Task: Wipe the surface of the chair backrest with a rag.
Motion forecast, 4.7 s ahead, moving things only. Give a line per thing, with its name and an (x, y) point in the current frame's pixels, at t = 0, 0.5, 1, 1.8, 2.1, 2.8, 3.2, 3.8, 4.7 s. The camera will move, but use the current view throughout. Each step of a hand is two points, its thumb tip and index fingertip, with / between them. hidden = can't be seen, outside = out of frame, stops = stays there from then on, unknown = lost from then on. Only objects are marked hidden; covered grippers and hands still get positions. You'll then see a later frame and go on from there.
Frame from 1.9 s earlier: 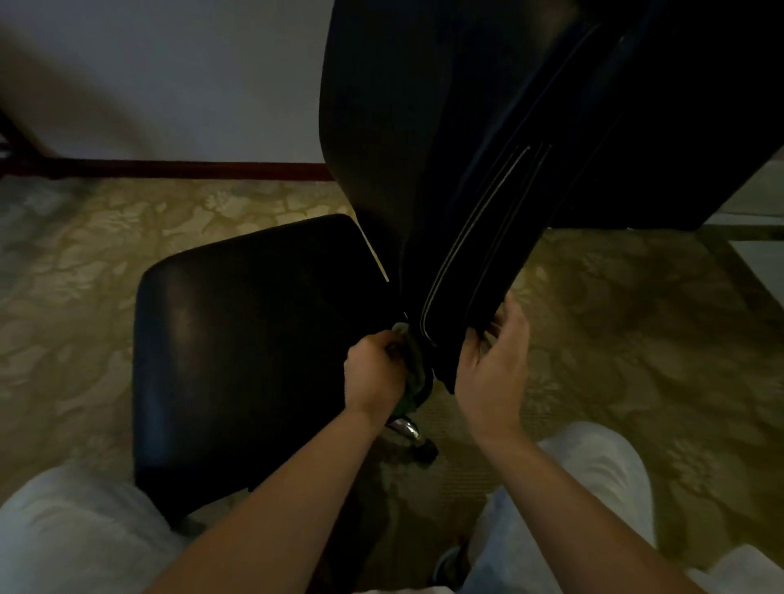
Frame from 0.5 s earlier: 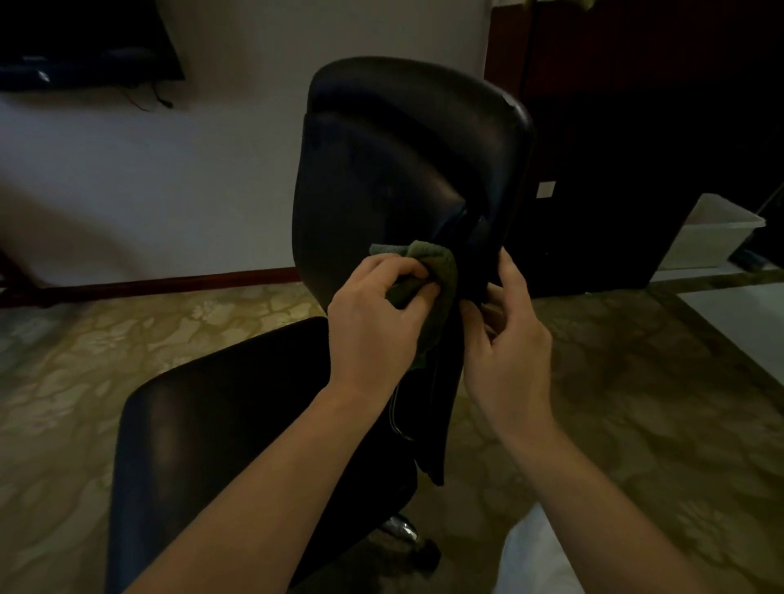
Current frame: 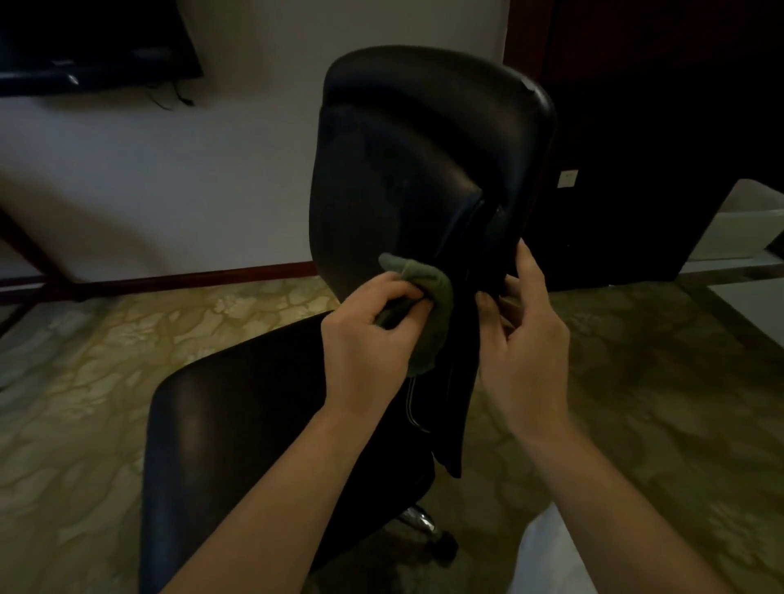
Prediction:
green rag: (424, 304) (438, 284) (432, 286) (409, 373) (417, 344) (372, 391) (418, 352) (397, 398) (398, 380)
left hand: (423, 304)/(424, 290) (441, 293)/(434, 277) (431, 282)/(425, 267) (409, 366)/(404, 350) (411, 338)/(406, 323) (369, 380)/(364, 364) (417, 346)/(410, 326) (393, 389)/(387, 376) (396, 372)/(394, 353)
right hand: (484, 290)/(521, 233) (487, 292)/(522, 238) (471, 343)/(487, 293) (470, 342)/(486, 298) (470, 343)/(486, 297) (472, 343)/(489, 299) (473, 344)/(489, 299) (463, 371)/(471, 346) (461, 370)/(472, 349)

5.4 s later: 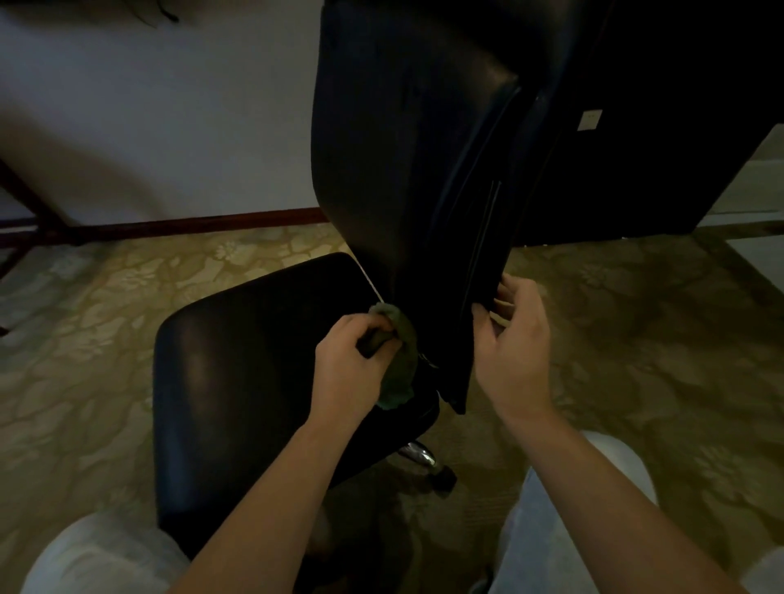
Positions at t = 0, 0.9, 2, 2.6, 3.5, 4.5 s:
green rag: (396, 350) (400, 352) (398, 359) (417, 352) (426, 377) (427, 370)
left hand: (393, 341)/(393, 325) (401, 347)/(398, 329) (393, 354)/(390, 340) (416, 350)/(406, 333) (415, 370)/(414, 356) (414, 367)/(410, 363)
right hand: (479, 299)/(490, 277) (479, 299)/(490, 273) (473, 308)/(487, 278) (474, 311)/(487, 279) (473, 318)/(488, 286) (468, 327)/(476, 310)

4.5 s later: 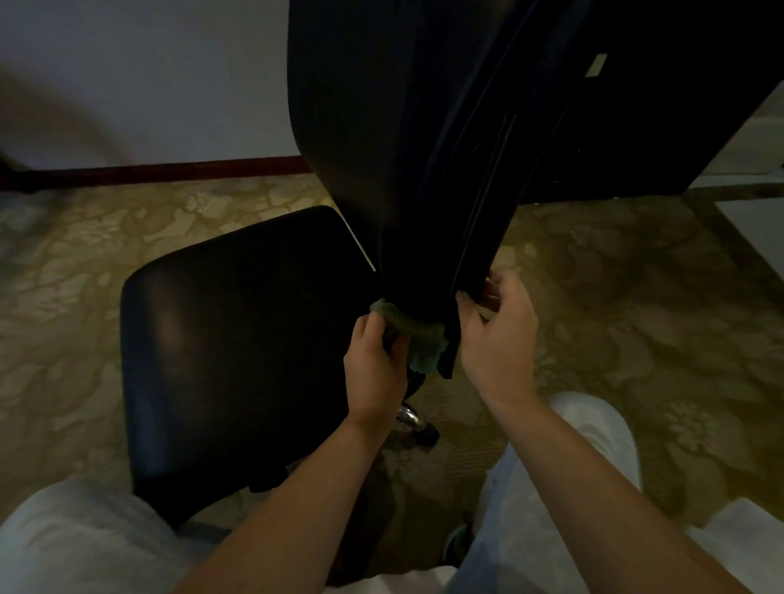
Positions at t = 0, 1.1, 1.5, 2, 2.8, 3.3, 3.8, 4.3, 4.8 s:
green rag: (416, 334) (431, 350) (405, 346) (430, 196) (486, 160) (505, 136) (469, 209) (504, 139) (459, 248)
left hand: (402, 331)/(399, 327) (424, 343)/(419, 331) (399, 352)/(403, 334) (409, 216)/(415, 169) (482, 202)/(477, 174) (472, 172)/(480, 129) (449, 245)/(459, 202) (480, 172)/(483, 135) (456, 257)/(467, 224)
right hand: (463, 289)/(473, 270) (464, 290)/(475, 271) (465, 285)/(474, 264) (539, 154)/(558, 99) (576, 148)/(549, 111) (571, 150)/(541, 117) (560, 154)/(554, 106) (555, 157)/(548, 119) (519, 174)/(538, 120)

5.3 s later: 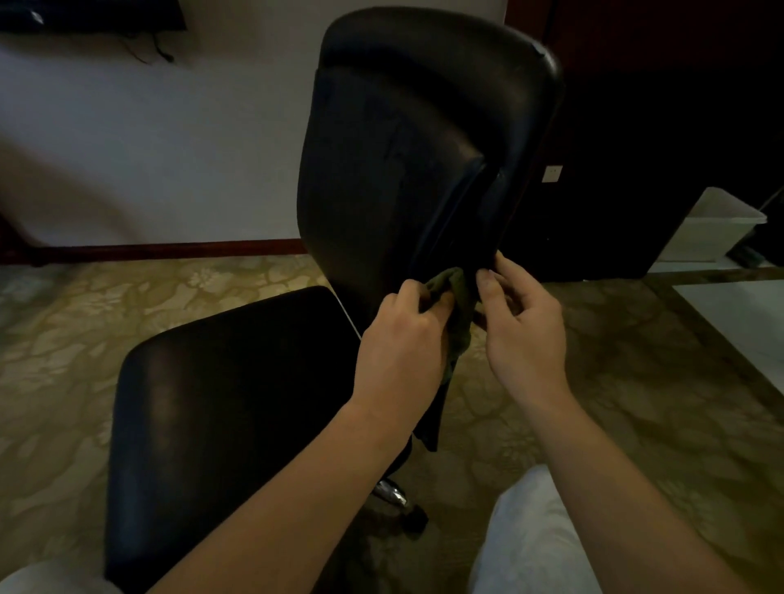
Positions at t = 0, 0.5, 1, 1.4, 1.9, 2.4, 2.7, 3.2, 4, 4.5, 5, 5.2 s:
green rag: (453, 306) (431, 335) (455, 338) (438, 362) (446, 359) (428, 387) (441, 371) (412, 406) (410, 423) (428, 398) (413, 429) (421, 412)
left hand: (446, 321)/(445, 295) (420, 338)/(423, 305) (449, 336)/(444, 310) (431, 359)/(429, 330) (440, 358)/(440, 336) (425, 392)/(422, 365) (437, 372)/(434, 350) (407, 411)/(409, 385) (404, 431)/(412, 404) (423, 406)/(422, 384) (407, 433)/(414, 411) (416, 413)/(419, 392)
right hand: (486, 270)/(490, 240) (482, 276)/(489, 247) (474, 294)/(485, 259) (466, 312)/(475, 280) (470, 319)/(471, 296) (461, 328)/(468, 300) (464, 329)/(469, 300) (449, 354)/(457, 316) (449, 357)/(459, 320) (447, 366)/(451, 339) (444, 379)/(447, 354) (449, 382)/(448, 358)

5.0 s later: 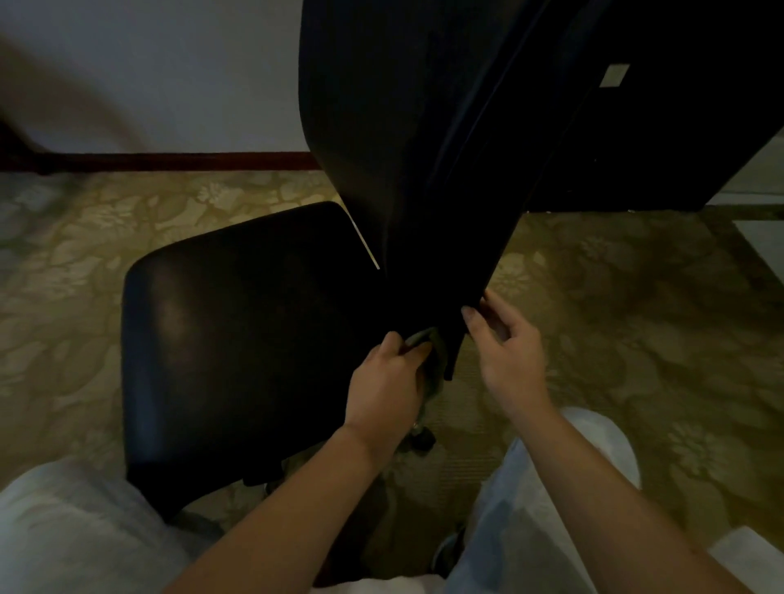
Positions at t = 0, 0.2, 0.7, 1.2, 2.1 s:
green rag: (429, 361) (439, 345) (427, 397) (437, 368) (320, 358)
left hand: (421, 365)/(430, 342) (434, 345)/(438, 323) (416, 377)/(427, 366) (428, 355)/(432, 334) (309, 365)/(325, 348)
right hand: (469, 310)/(475, 281) (474, 314)/(475, 286) (462, 323)/(476, 287) (463, 328)/(462, 313) (357, 363)/(359, 370)

